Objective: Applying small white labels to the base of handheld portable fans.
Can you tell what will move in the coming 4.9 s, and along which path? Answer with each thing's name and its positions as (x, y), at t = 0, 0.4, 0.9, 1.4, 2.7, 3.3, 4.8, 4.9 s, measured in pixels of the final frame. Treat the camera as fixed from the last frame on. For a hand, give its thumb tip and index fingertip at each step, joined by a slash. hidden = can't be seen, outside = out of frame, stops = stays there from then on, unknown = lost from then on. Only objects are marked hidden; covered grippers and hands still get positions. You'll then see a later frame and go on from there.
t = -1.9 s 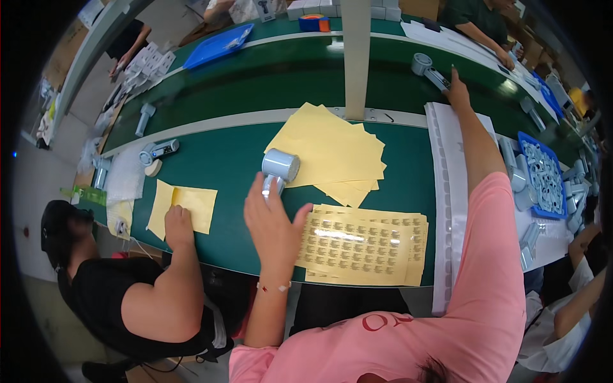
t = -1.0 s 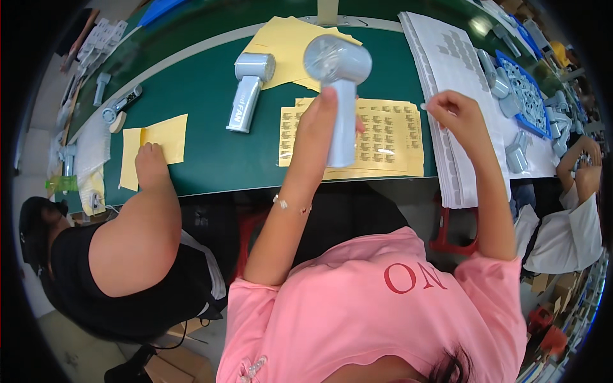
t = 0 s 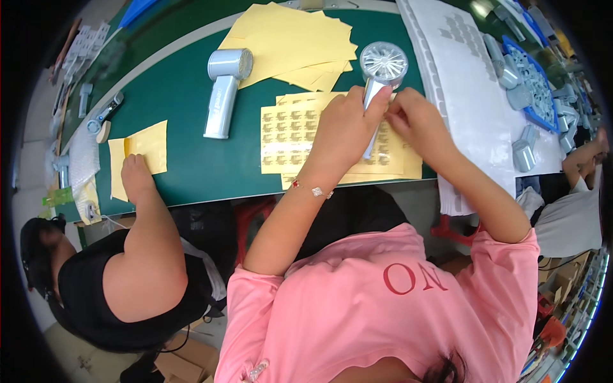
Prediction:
light blue handheld fan: (378, 88) (371, 85) (383, 112) (380, 118) (372, 118) (342, 123) (336, 112) (340, 116)
small white tab: (426, 142) (426, 161) (385, 192) (381, 193) (375, 188) hidden (401, 134) (403, 136)
small printed label: hidden (418, 157) (377, 188) (371, 189) (366, 188) (350, 194) (338, 179) (341, 184)
left hand: (387, 88)/(364, 115) (370, 75)/(378, 106) (356, 87)/(404, 110) (355, 91)/(403, 114) (339, 93)/(397, 116) (296, 99)/(375, 111) (300, 93)/(364, 106) (307, 96)/(370, 111)
right hand: (392, 114)/(398, 112) (424, 164)/(427, 161) (391, 190)/(395, 178) (386, 189)/(392, 180) (381, 186)/(392, 183) (406, 140)/(465, 93) (409, 135)/(410, 131) (409, 137)/(410, 134)

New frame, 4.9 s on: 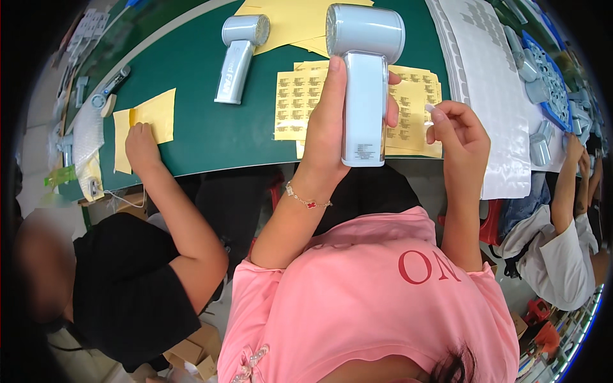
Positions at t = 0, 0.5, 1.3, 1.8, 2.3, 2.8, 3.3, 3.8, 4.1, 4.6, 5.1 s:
light blue handheld fan: (365, 80) (378, 87) (357, 54) (370, 54) (359, 54) (347, 51) (338, 53) (223, 41) (236, 38) (227, 56) (227, 56)
light blue handheld fan: hidden hidden hidden hidden (518, 47) (518, 47) (518, 47) (518, 47) (512, 51) (504, 119) (410, 123)
pale fan base cover sticker: hidden hidden hidden hidden hidden (459, 14) (471, 17) hidden (522, 22) (578, 124) (430, 180)
small white tab: (429, 108) (448, 140) (411, 87) (411, 96) (411, 106) stops
small printed label: (364, 151) (376, 164) hidden hidden hidden hidden hidden hidden hidden hidden hidden
left hand: (332, 57)/(396, 80) (341, 59)/(408, 84) (366, 52)/(352, 83) (378, 63)/(355, 84) (336, 41)/(375, 56) (333, 47)/(366, 51) (335, 48)/(344, 54) (232, 55)/(205, 52) (256, 50)/(212, 37) (448, 96)/(497, 137) (423, 110)/(425, 113)
right hand: (432, 112)/(434, 108) (444, 144)/(450, 136) (414, 89)/(416, 90) (415, 96)/(423, 89) (466, 19)/(467, 14) (460, 19)/(465, 16) (469, 23)/(469, 15) (508, 29)/(536, 21) (502, 39)/(522, 22) (480, 132)/(568, 120) (416, 187)/(424, 156)

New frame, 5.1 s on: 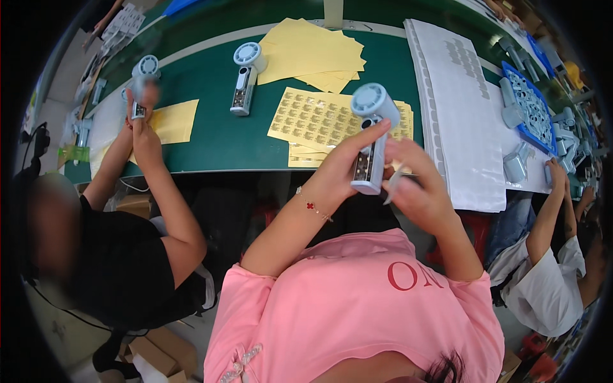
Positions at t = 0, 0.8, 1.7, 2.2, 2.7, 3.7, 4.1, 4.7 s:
light blue handheld fan: (372, 134) (352, 130) (351, 135) stops
pale fan base cover sticker: (394, 185) (362, 185) (357, 179) (357, 180) (360, 179) (357, 175) stops
left hand: (381, 123)/(388, 130) (340, 103)/(365, 110) (337, 105)/(362, 114) (340, 107)/(364, 114) (341, 108)/(365, 115) unknown
right hand: (382, 192)/(387, 164) (370, 187)/(380, 179) (364, 185)/(370, 177) (366, 184)/(371, 176) stops

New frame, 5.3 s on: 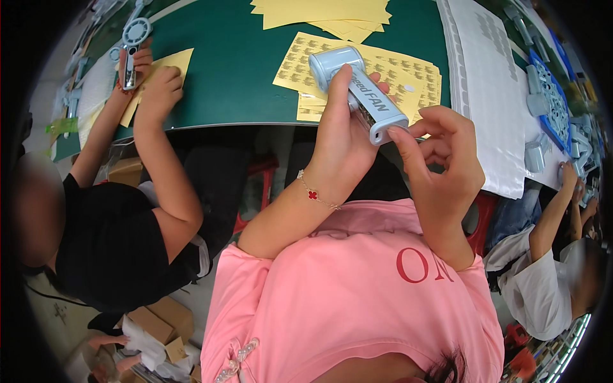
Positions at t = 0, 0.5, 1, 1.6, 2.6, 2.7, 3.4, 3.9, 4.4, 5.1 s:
light blue handheld fan: (360, 93) (371, 100) (389, 66) (406, 63) (406, 64) (405, 64) (382, 56) (378, 59) stops
small white tab: (409, 88) (409, 88) (409, 88) hidden hidden hidden (394, 117) (386, 118) (385, 118) (381, 119)
small printed label: hidden hidden hidden hidden hidden hidden (383, 119) (375, 122) stops
left hand: (346, 66)/(375, 75) (355, 74)/(385, 83) (345, 42)/(390, 70) (421, 73)/(383, 71) (423, 71)/(385, 76) (421, 69)/(384, 75) (359, 21)/(414, 58) (360, 27)/(412, 63) stops
right hand: (396, 131)/(419, 113) (404, 123)/(397, 111) (376, 148)/(368, 118) (414, 95)/(417, 92) (409, 92)/(416, 91) (412, 99)/(417, 97) (400, 115)/(403, 115) (392, 117)/(395, 116) (393, 117)/(396, 118) (388, 118)/(392, 117)

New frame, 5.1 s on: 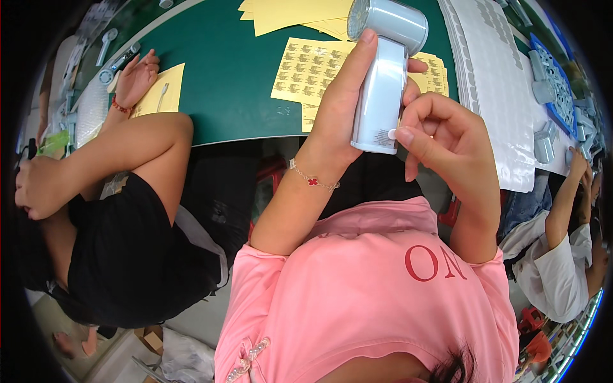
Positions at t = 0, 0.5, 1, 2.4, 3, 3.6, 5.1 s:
light blue handheld fan: (383, 72) (380, 72) (374, 71) (367, 75) (217, 40) (228, 51) (228, 51)
light blue handheld fan: (541, 81) (541, 81) (541, 81) (541, 81) hidden hidden (270, 62)
small white tab: (393, 134) (389, 135) (433, 38) (449, 58) hidden hidden (437, 46)
left hand: (360, 30)/(420, 67) (357, 31)/(417, 67) (337, 32)/(408, 62) (323, 41)/(407, 67) (238, 42)/(205, 58) (355, 117)/(355, 86) (277, 58)/(300, 43)
right hand: (400, 132)/(403, 129) (394, 134)/(403, 130) (382, 121)/(429, 48) (430, 117)/(452, 66) unknown

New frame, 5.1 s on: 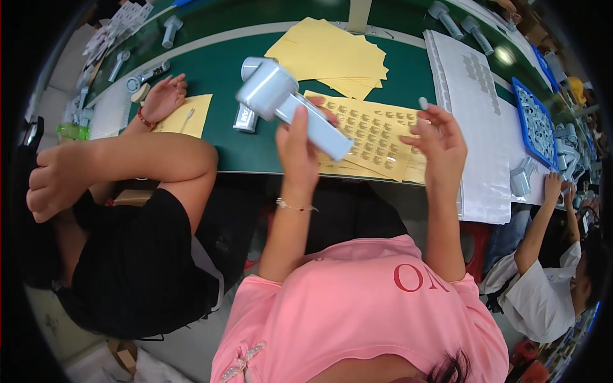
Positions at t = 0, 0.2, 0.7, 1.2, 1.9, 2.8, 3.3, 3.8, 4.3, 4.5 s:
light blue handheld fan: (290, 108) (328, 102) (376, 105) (381, 106) (373, 92) (386, 116) (382, 117) (380, 117) (378, 119) (370, 117)
small white tab: (423, 103) (399, 127) (406, 123) (410, 132) (419, 150) (388, 161) (385, 160) (382, 161) (440, 145) (434, 94)
small printed label: hidden hidden hidden hidden hidden (379, 164) (376, 163) (374, 165) (372, 173) (368, 174)
left hand: (300, 107)/(316, 96) (340, 93)/(340, 104) (398, 107)/(368, 121) (402, 109)/(371, 120) (380, 77)/(383, 100) (361, 81)/(406, 116) (358, 81)/(403, 114) (356, 84)/(402, 117) (353, 84)/(403, 118) (336, 90)/(388, 117)
right hand: (418, 122)/(422, 107) (401, 126)/(403, 127) (406, 124)/(410, 123) (396, 126)/(401, 128) (419, 152)/(422, 147) (392, 162)/(396, 160) (388, 161)/(393, 159) (385, 162)/(392, 161) (418, 159)/(438, 135) (396, 152)/(435, 105)

